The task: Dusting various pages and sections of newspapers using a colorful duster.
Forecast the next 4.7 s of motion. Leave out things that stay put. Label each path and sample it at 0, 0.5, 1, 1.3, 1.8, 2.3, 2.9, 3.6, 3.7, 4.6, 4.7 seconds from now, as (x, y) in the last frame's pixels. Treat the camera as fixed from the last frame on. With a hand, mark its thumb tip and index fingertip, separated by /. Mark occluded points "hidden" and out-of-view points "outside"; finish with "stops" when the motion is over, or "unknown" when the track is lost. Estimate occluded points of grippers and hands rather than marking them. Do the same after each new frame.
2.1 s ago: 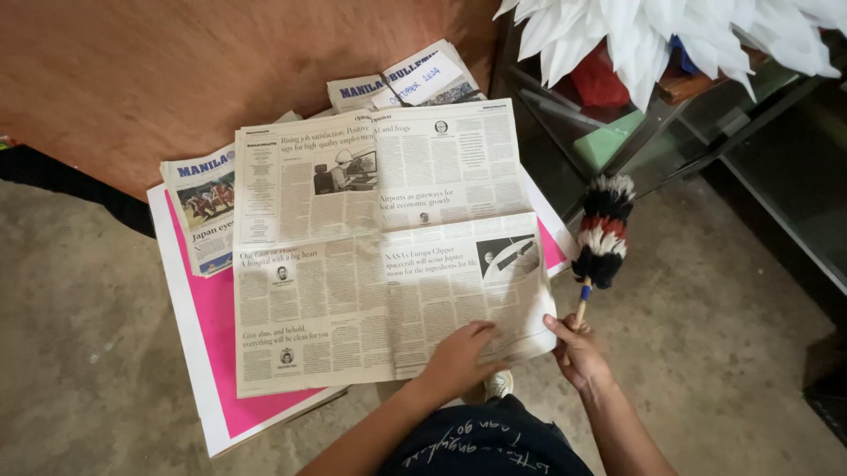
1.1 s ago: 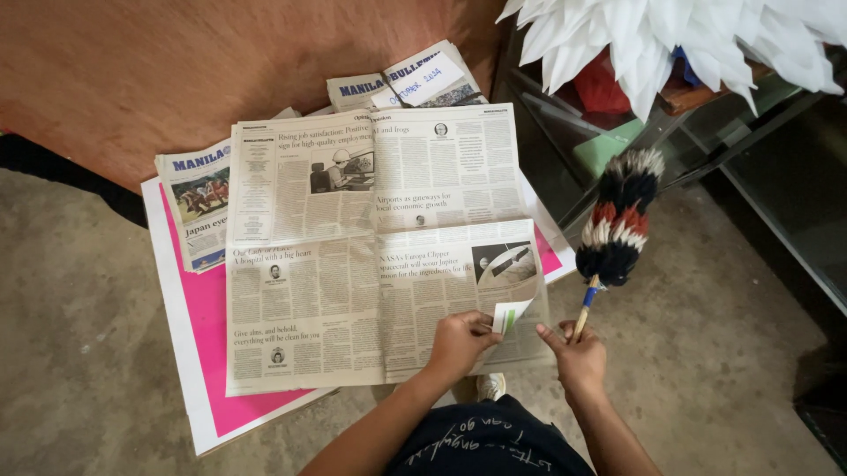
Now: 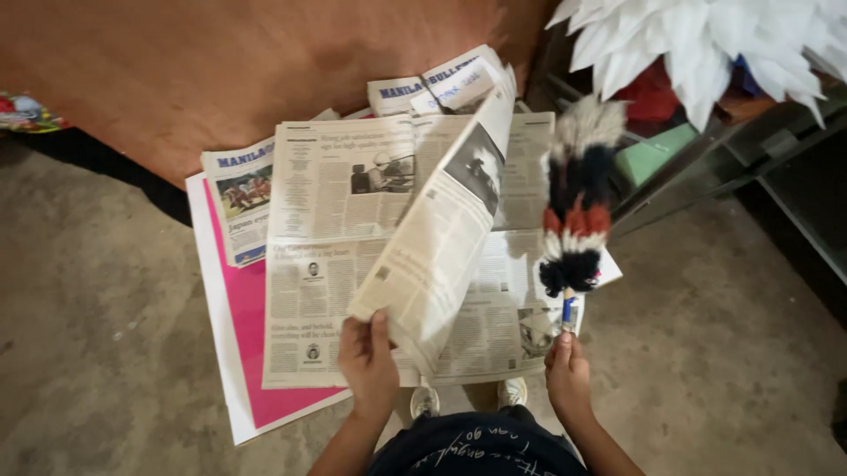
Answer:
black, red and white yarn duster: (577, 222) (521, 241) (453, 246) (356, 344) (346, 314) (423, 197) (463, 193) (549, 274) (599, 278) (661, 322) (666, 314)
left hand: (382, 319)/(384, 320) (249, 384)/(254, 382) (277, 385)/(281, 382) (284, 378)/(288, 381) (289, 377)/(293, 383) (287, 379)/(295, 382) (286, 378)/(292, 381) (279, 375)/(285, 378) (279, 375)/(284, 380) (330, 357)/(304, 331) (410, 364)/(409, 348)
right hand: (566, 338)/(552, 355) (540, 335)/(541, 339) (504, 346)/(513, 342) (458, 372)/(473, 373) (449, 337)/(458, 337) (474, 264)/(473, 276) (501, 284)/(514, 274) (565, 396)/(579, 369) (599, 386)/(600, 390) (588, 376)/(578, 374) (591, 358)/(594, 348)

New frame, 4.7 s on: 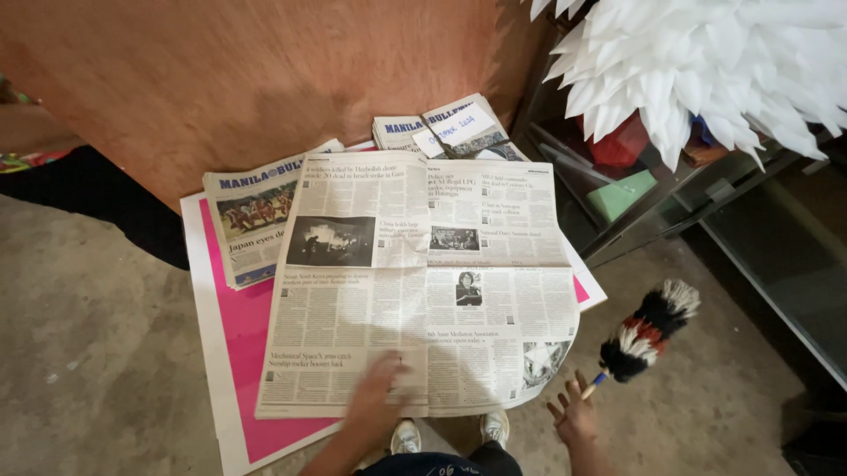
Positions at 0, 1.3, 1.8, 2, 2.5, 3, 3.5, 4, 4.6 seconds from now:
black, red and white yarn duster: (641, 340) (635, 291) (633, 281) (638, 285) (650, 261) (613, 272) (629, 284) (617, 292) (361, 359)
left hand: (412, 390)/(409, 374) (558, 382)/(557, 348) (544, 350)/(547, 339) (527, 339)/(527, 333) (520, 345)/(516, 336) (517, 357)/(520, 361) (410, 304)/(409, 293) (266, 405)/(278, 403) (263, 400)/(271, 403)
right hand: (575, 383)/(576, 373) (569, 343)/(562, 351) (587, 333)/(564, 344) (590, 336)/(572, 351) (589, 346)/(584, 353) (597, 346)/(567, 362) (577, 366)/(577, 378) (577, 370)/(577, 380) (463, 390)/(466, 395)

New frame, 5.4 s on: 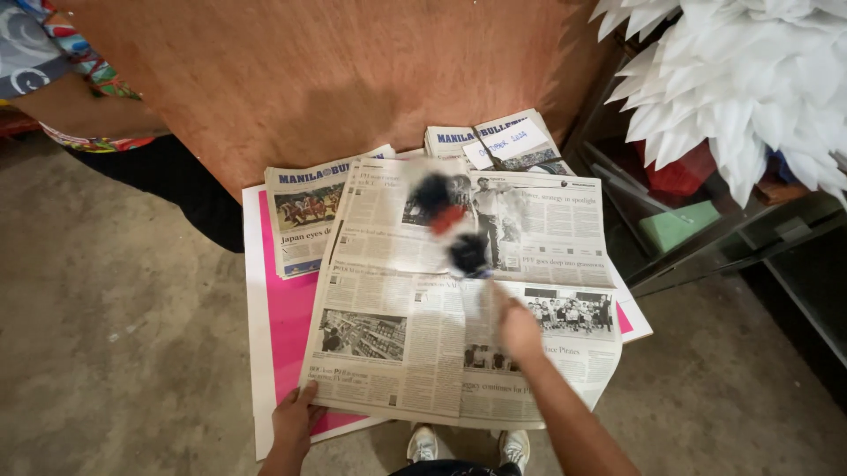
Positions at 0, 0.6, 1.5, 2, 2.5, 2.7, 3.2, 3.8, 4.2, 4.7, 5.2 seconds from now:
black, red and white yarn duster: (451, 225) (511, 256) (587, 332) (643, 445) (559, 393) (666, 394) (701, 313) (691, 299) (678, 315) (669, 288) (537, 267)
open newspaper: (462, 284) (466, 287) (472, 287) (478, 289) (471, 277) (473, 276) (474, 277) (477, 277) (484, 282) (484, 290) (483, 295)
left hand: (309, 385)/(314, 388) (309, 383)/(313, 385) (332, 371)/(306, 363) (498, 422)/(517, 405) (503, 404)/(507, 400) (502, 405)/(510, 401) (499, 401)/(494, 409) (478, 370)/(468, 345) (412, 373)/(419, 378) (357, 330)/(360, 329) (413, 264)/(404, 256)
right hand: (506, 307)/(497, 280) (543, 351)/(547, 322) (589, 462)/(595, 428) outside outside outside (651, 399)/(652, 410) (641, 398)/(656, 423) (632, 401)/(637, 425) (656, 390)/(661, 399) (561, 361)/(560, 332)

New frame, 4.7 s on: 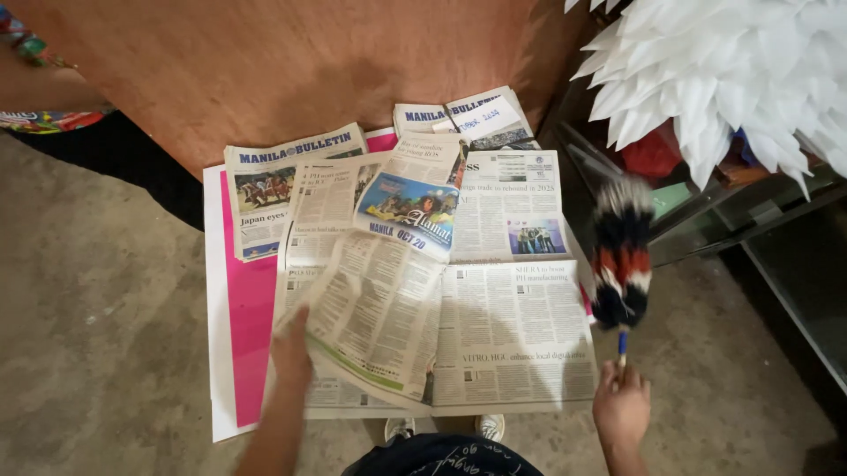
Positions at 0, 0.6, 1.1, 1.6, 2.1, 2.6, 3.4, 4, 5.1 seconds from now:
black, red and white yarn duster: (622, 268) (493, 249) (495, 246) (363, 302) (402, 211) (574, 237) (560, 299) (605, 399) (639, 254)
left hand: (308, 315)/(313, 313) (362, 246)/(354, 239) (277, 299)/(273, 303) (292, 315)/(288, 317) (303, 319)/(293, 318) (305, 319)/(292, 318) (297, 310)/(290, 311) (294, 312)/(285, 313) (501, 421)/(506, 394)
right hand: (606, 368)/(612, 377) (514, 342)/(515, 313) (516, 339)/(519, 311) (457, 358)/(441, 337) (453, 288)/(439, 267) (550, 324)/(557, 296) (554, 424)/(560, 396) outside (597, 362)/(620, 375)

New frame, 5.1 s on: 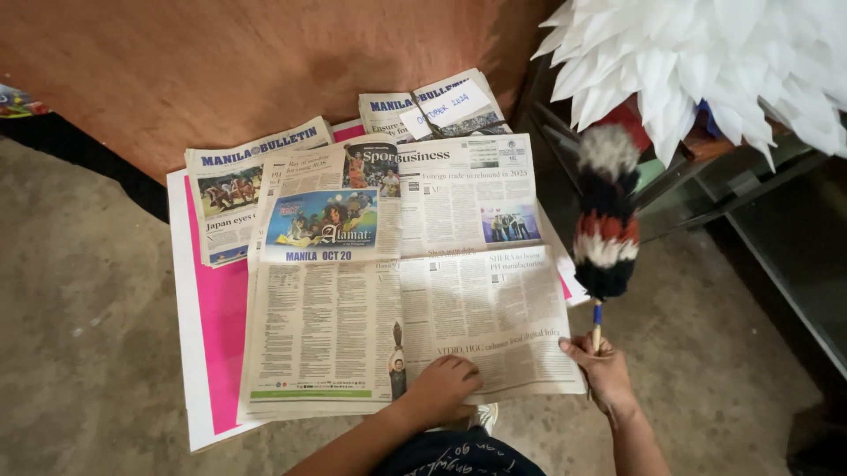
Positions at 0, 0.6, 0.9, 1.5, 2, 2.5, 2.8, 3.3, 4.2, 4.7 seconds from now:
black, red and white yarn duster: (606, 235) (525, 217) (551, 207) (545, 206) (569, 212) (577, 236) (597, 238) (420, 227) (405, 265) (570, 293)
open newspaper: (400, 267) (400, 274) (399, 276) (402, 274) (400, 275) (412, 276) stops
left hand: (473, 410)/(476, 383) (542, 316)/(530, 308) (536, 311)/(529, 315) (547, 319)/(534, 317) (526, 316)/(527, 315) (316, 277)/(313, 278) (260, 343)/(260, 344) (285, 307)/(276, 313) (292, 284)/(269, 291) (284, 271)/(275, 276)
right hand: (567, 346)/(590, 358) (534, 352)/(567, 354) (548, 337)/(558, 337) (532, 340)/(565, 339) (550, 339)/(576, 349) (578, 352)/(584, 357) (585, 347)/(596, 360) (464, 344)/(462, 334) (461, 361)/(462, 359) (562, 390)/(564, 394)

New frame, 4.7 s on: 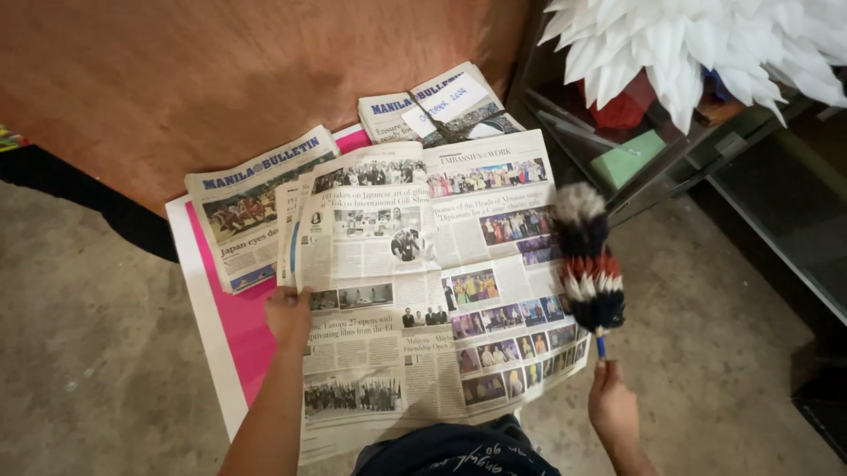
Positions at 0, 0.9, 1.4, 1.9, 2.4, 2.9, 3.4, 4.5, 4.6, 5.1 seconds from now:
black, red and white yarn duster: (592, 274) (600, 285) (530, 245) (616, 229) (624, 217) (592, 194) (600, 184) (610, 176) (608, 176) (597, 171)
open newspaper: (439, 275) (430, 243) (434, 244) (429, 248) (435, 249) stops
left hand: (307, 290)/(297, 295) (324, 266)/(277, 249) (497, 364)/(498, 333) (504, 361)/(506, 330) (532, 361)/(506, 339) (575, 324)/(576, 313) (589, 342)/(580, 308) (586, 328)/(573, 303) (594, 327)/(577, 302) (555, 302)/(561, 279)
right hand: (600, 368)/(600, 371) (608, 396)/(612, 388) (569, 335)/(570, 331) (608, 314)/(613, 322) (611, 314)/(632, 310) (592, 311)/(611, 299) (592, 296)/(614, 283) (588, 292)/(613, 283) (582, 293)/(609, 283) (583, 295)/(607, 288)

